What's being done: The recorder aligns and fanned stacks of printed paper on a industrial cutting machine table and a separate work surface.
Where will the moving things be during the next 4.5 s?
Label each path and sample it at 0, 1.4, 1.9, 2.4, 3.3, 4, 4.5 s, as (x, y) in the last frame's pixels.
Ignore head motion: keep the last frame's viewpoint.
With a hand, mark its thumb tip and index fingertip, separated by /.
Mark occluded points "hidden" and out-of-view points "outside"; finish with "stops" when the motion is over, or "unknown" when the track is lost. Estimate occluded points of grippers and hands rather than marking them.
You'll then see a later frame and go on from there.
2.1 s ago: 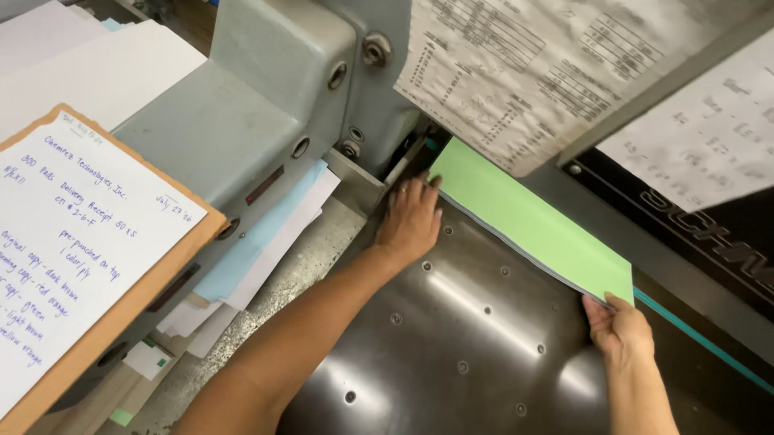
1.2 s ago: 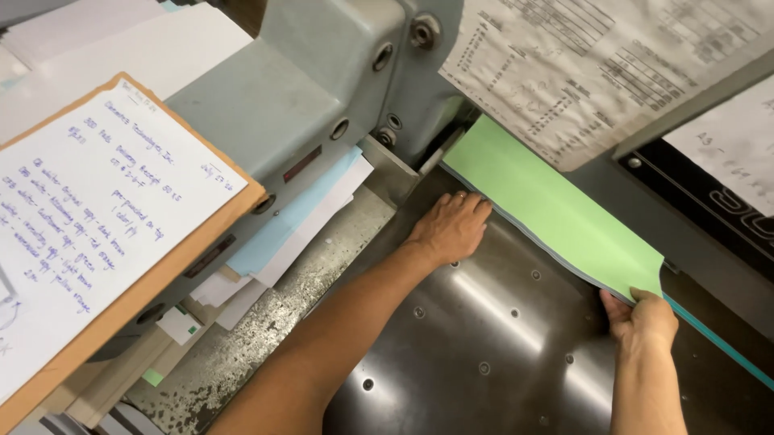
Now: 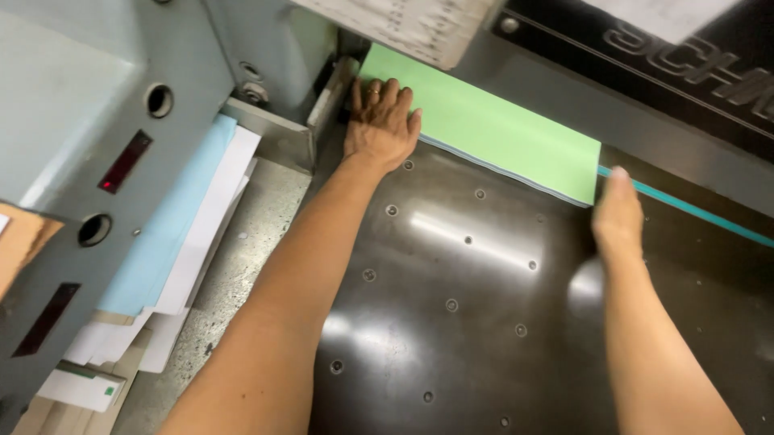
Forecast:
right hand: (618, 174)/(614, 174) outside unknown

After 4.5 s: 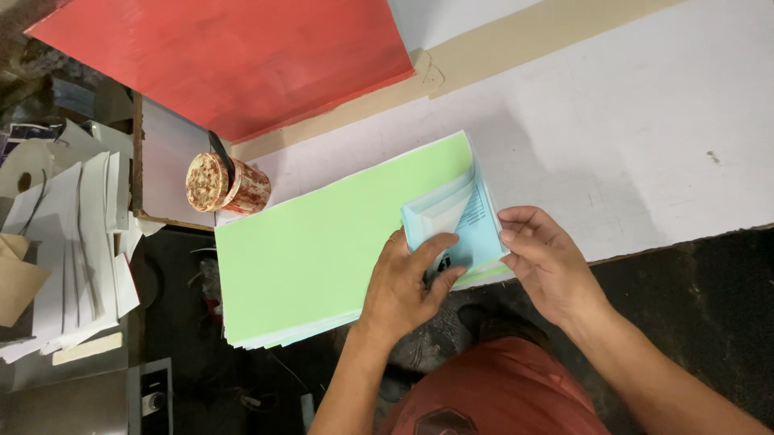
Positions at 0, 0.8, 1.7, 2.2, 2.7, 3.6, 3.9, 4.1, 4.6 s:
left hand: (461, 273)/(455, 239) (462, 279)/(451, 240) (464, 282)/(451, 241) (441, 268)/(440, 236) (444, 275)/(438, 237) (426, 251)/(424, 230) (423, 243)/(431, 223) (420, 238)/(432, 216) (421, 238)/(387, 184)
right hand: (507, 230)/(501, 217) (499, 230)/(497, 226) (466, 239)/(483, 226) (441, 258)/(471, 204) (441, 260)/(462, 208) (485, 237)/(503, 182) (510, 180)/(474, 189) (526, 162)/(471, 189) (526, 161)/(481, 185)

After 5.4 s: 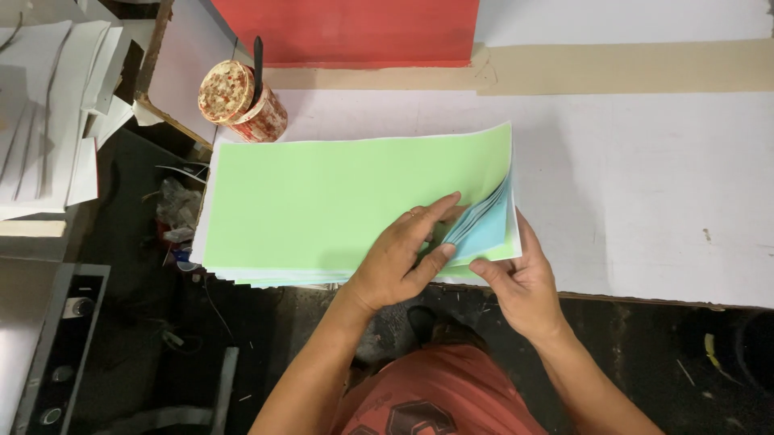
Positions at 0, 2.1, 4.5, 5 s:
green-topped paper stack: (360, 203) (230, 235) outside outside
left hand: (450, 249)/(456, 191) (164, 296)/(188, 267) unknown

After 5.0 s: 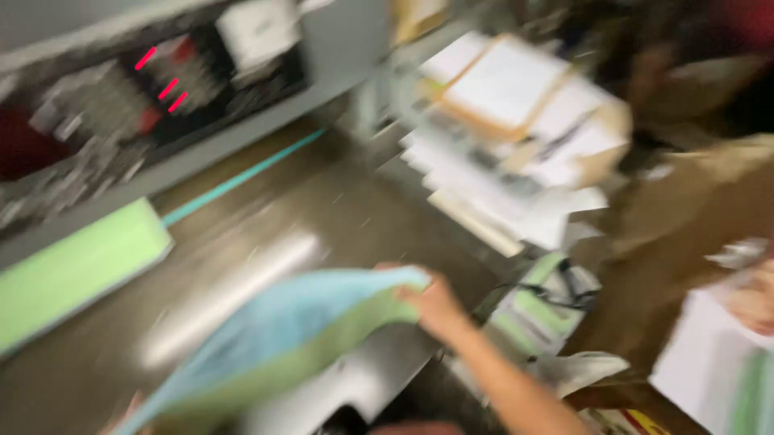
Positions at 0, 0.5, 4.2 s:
green-topped paper stack: (276, 341) (282, 346) (314, 336)
right hand: (393, 295)/(381, 275) (390, 282)/(378, 267) (393, 319)/(368, 347)

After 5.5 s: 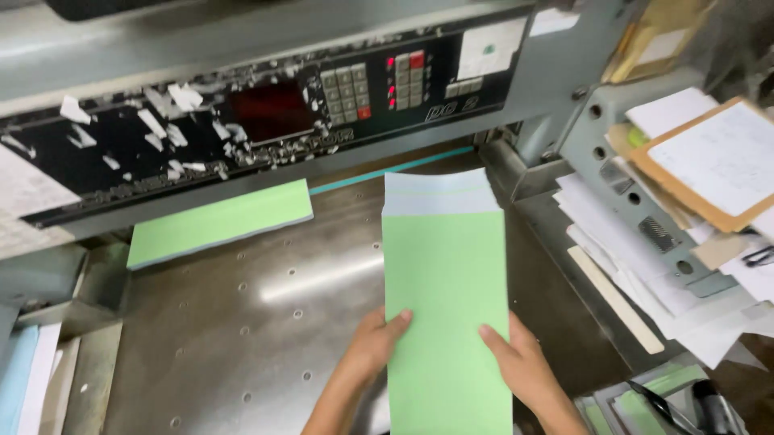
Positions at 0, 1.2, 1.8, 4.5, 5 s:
green-topped paper stack: (445, 317) (460, 296) (458, 303) (358, 316) (383, 359)
left hand: (408, 313)/(418, 313) (409, 329)/(398, 293) (399, 326)/(399, 302) unknown
right hand: (483, 328)/(480, 306) (510, 317)/(497, 294) (505, 320)/(495, 294) (396, 305)/(402, 291) (435, 298)/(436, 273)

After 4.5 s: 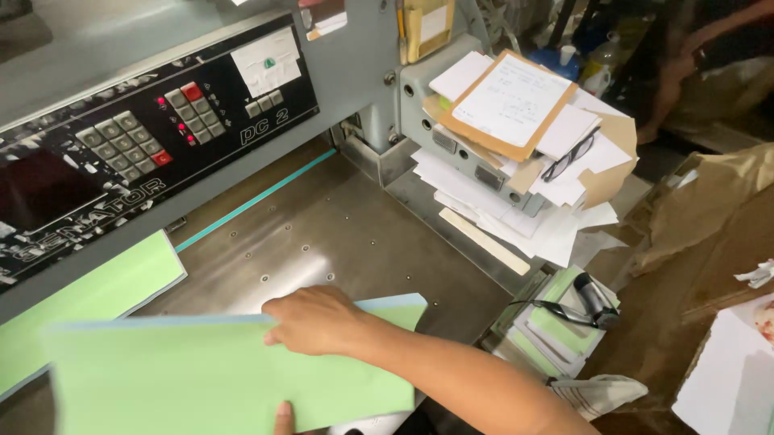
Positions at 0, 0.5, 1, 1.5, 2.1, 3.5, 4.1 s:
green-topped paper stack: (236, 369) (306, 394) (308, 365) (335, 395) (337, 405) (309, 416) (317, 406)
right hand: (273, 341)/(282, 323) (328, 315)/(324, 290) (414, 328)/(385, 355) (410, 334)/(398, 320) (388, 306)/(388, 317) (409, 326)/(410, 291) (409, 329)/(413, 300)

